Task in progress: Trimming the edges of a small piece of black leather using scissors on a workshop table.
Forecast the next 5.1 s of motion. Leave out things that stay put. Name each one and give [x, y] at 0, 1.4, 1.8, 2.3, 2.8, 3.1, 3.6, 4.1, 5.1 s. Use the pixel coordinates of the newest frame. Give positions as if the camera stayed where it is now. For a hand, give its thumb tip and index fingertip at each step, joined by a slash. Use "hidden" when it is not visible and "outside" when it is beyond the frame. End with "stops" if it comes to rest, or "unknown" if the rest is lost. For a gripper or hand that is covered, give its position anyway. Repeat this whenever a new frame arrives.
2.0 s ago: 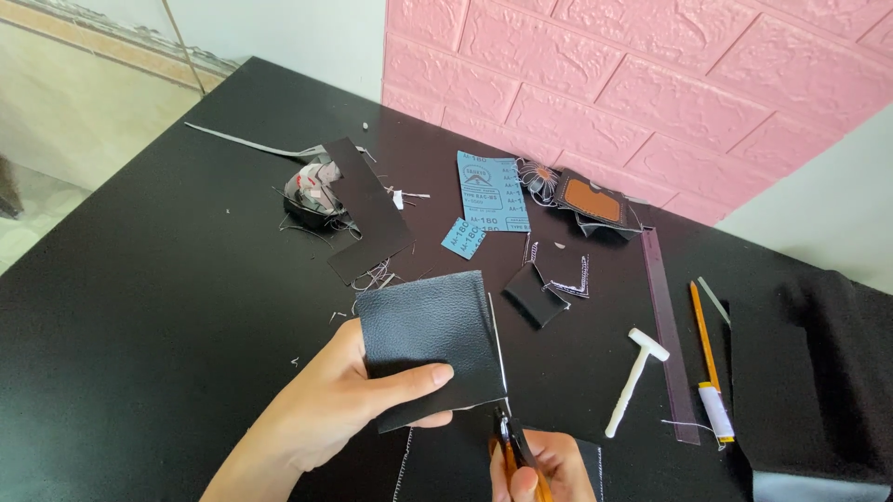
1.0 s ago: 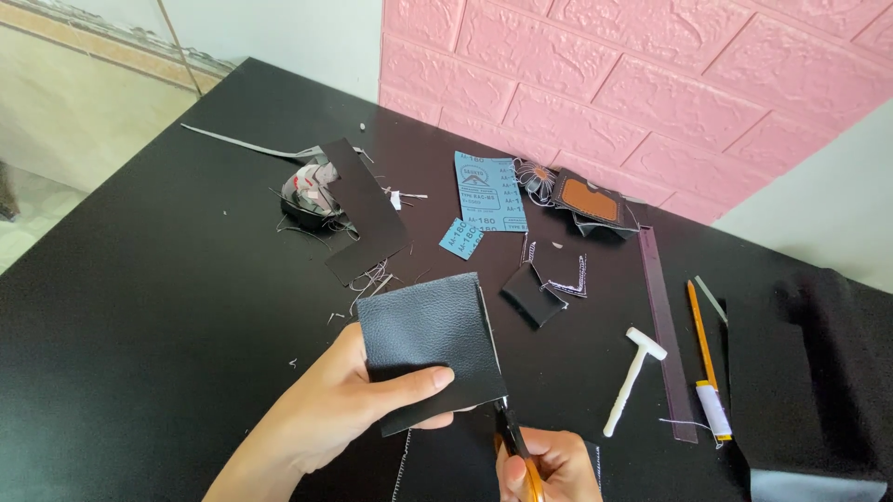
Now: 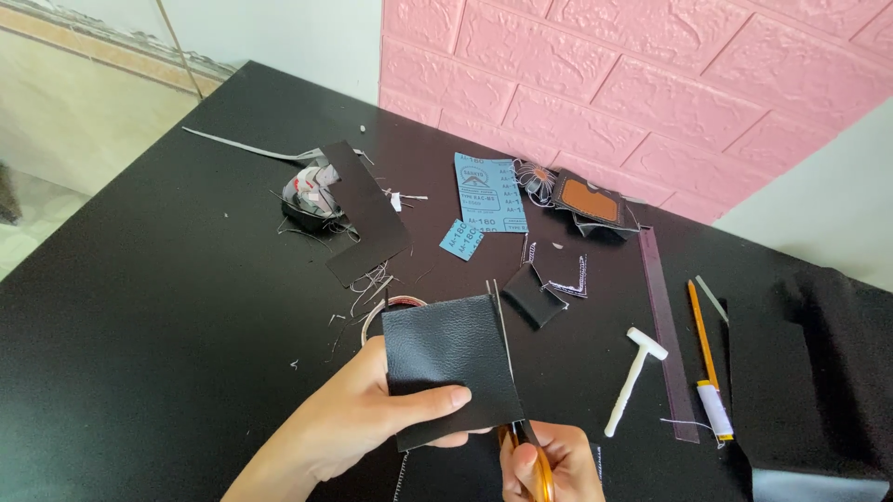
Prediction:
small black leather square: [449, 368] [387, 311] [454, 331] [525, 420] [557, 497] [554, 493] [562, 488] [570, 490] [476, 358]
orange-handled scissors: [519, 430] [470, 345] [541, 344] [629, 395] [638, 470] [624, 459] [677, 483] [681, 491] [707, 465]
left hand: [460, 394]/[454, 334] [407, 326]/[420, 314] [446, 324]/[455, 315] [514, 418]/[517, 400] outside/[506, 480] outside outside/[527, 494] outside/[540, 486] [430, 341]/[422, 339]
right hand: [516, 439]/[523, 490] [484, 351]/[471, 424] [493, 360]/[491, 369] [571, 413]/[570, 424] [599, 494]/outside [596, 491]/outside [635, 495]/outside outside outside/[621, 473]

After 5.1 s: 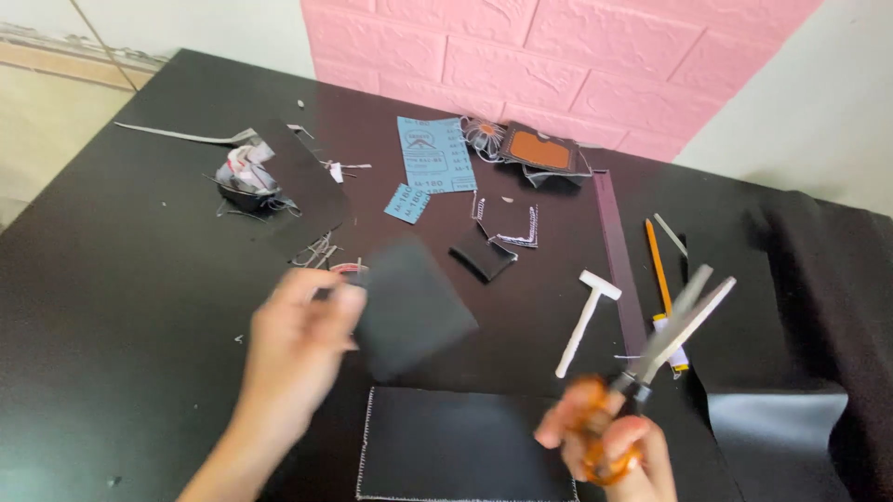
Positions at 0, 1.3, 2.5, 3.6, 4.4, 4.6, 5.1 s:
small black leather square: [407, 307] [321, 229] [276, 228] [271, 233] [264, 232] [276, 238] [293, 250]
orange-handled scissors: [638, 382] [482, 266] [389, 318] [382, 314] [387, 323] stops
roll of tape: [346, 273] [440, 263] [418, 249] stops
small black leather pouch: [483, 257] [494, 227] [469, 229] stops
left hand: [356, 293]/[353, 294] [314, 257]/[288, 238] [305, 264]/[306, 252] [303, 266]/[305, 255] [300, 264]/[296, 263] [305, 272]/[305, 268] [325, 282]/[322, 283]
right hand: [634, 419]/[563, 402] [463, 269]/[477, 274] [396, 348]/[374, 362] [381, 365]/[384, 374] [384, 376]/[398, 384] [378, 377]/[394, 383] [382, 358]/[390, 372]

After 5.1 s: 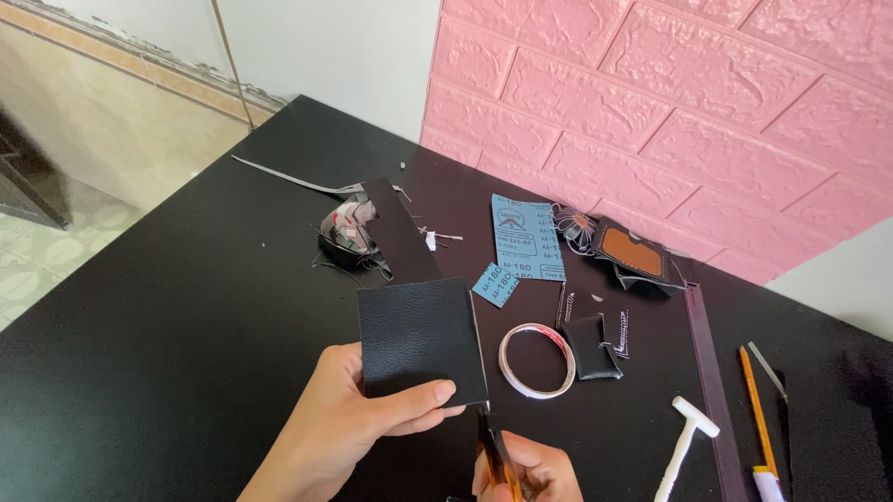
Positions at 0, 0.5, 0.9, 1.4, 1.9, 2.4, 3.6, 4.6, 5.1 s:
small black leather square: [421, 344] [436, 357] [432, 356] [435, 362] [435, 357] [461, 400] [416, 318] stops
orange-handled scissors: [487, 423] [497, 431] [493, 429] [502, 433] [532, 379] [561, 375] [489, 418] stops
left hand: [451, 389]/[445, 387] [465, 399]/[469, 386] [463, 398]/[462, 393] [466, 403]/[469, 388] [460, 397]/[468, 387] [467, 430]/[473, 419] [439, 362]/[411, 314] stops
right hand: [484, 479]/[475, 486] [496, 472]/[476, 478] [490, 467]/[489, 486] [503, 465]/[488, 478] [523, 441]/[489, 429] [497, 427]/[518, 432] [510, 477]/[461, 482] stops

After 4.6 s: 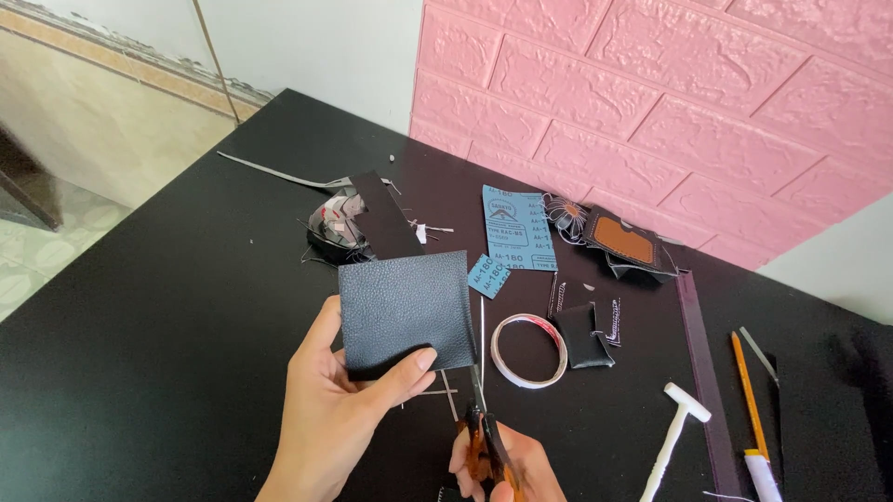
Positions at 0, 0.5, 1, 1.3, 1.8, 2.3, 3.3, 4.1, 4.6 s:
orange-handled scissors: [479, 411] [478, 412] [477, 411] [477, 409] [476, 407] [473, 408] [483, 400] [480, 401] [495, 389]
left hand: [427, 357]/[398, 298] [428, 355]/[397, 301] [425, 355]/[397, 299] [427, 355]/[396, 301] [423, 352]/[390, 307] [419, 347]/[379, 317] [436, 359]/[399, 326] [432, 358]/[367, 313] [419, 347]/[393, 302]
right hand: [503, 466]/[450, 465] [503, 469]/[451, 469] [502, 466]/[451, 468] [500, 472]/[454, 475] [487, 463]/[468, 490] [473, 467]/[472, 491] [493, 458]/[474, 478] [483, 453]/[482, 481] [552, 421]/[496, 426]

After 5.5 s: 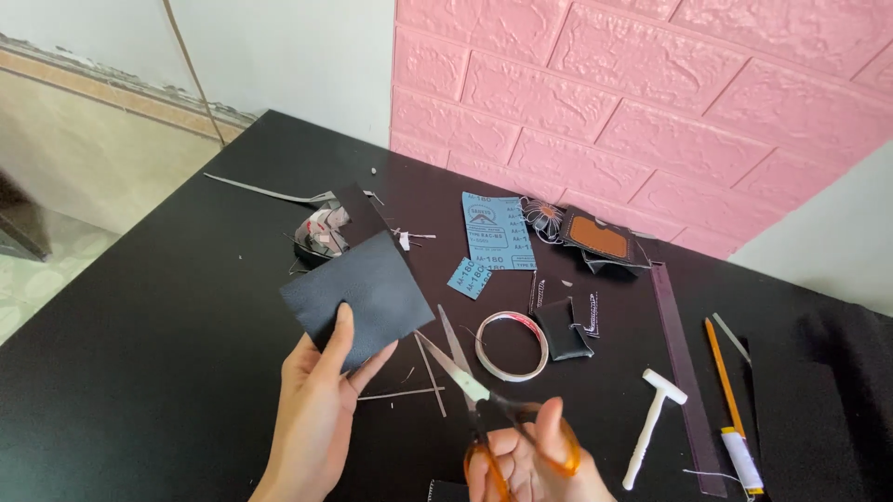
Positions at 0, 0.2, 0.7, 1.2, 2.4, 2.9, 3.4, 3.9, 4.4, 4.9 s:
small black leather square: [357, 300] [354, 293] [344, 292] [336, 293] [331, 291] [307, 289] [401, 310] [546, 409] outside outside
orange-handled scissors: [473, 390] [471, 390] [503, 392] [501, 394] [475, 406] [411, 420] [452, 421] [487, 422] [520, 423] [520, 423]
thin grey leather offcut strip: [431, 376] [431, 376] [431, 376] [431, 376] [431, 376] [376, 382] stops
left hand: [339, 308]/[363, 279] [335, 305]/[372, 302] [319, 307]/[373, 299] [310, 306]/[361, 293] [304, 304]/[356, 292] [285, 305]/[337, 295] [407, 338]/[414, 348] [561, 472]/[564, 460] outside outside
right hand: [550, 397]/[496, 449] [534, 379]/[478, 490] [498, 393]/[505, 477] [496, 392]/[497, 476] [469, 425]/[464, 492] [404, 434]/outside unknown

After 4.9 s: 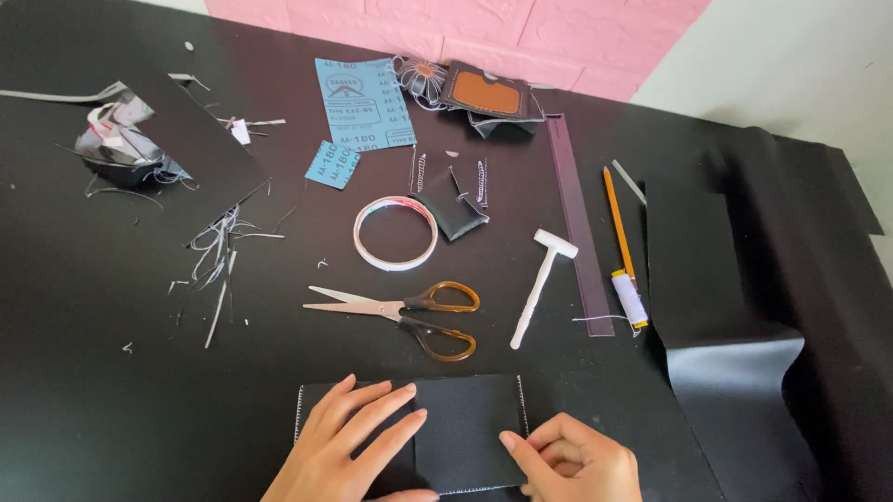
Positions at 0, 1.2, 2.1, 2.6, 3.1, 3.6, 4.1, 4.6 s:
left hand: [436, 486]/[423, 416] [438, 501]/[439, 437] outside/[418, 459] outside/[439, 457] stops
right hand: [506, 438]/[523, 463] [511, 461]/[512, 419] [513, 457]/[511, 416] [513, 456]/[514, 415] [514, 450]/[514, 415] [514, 445]/[514, 411] stops

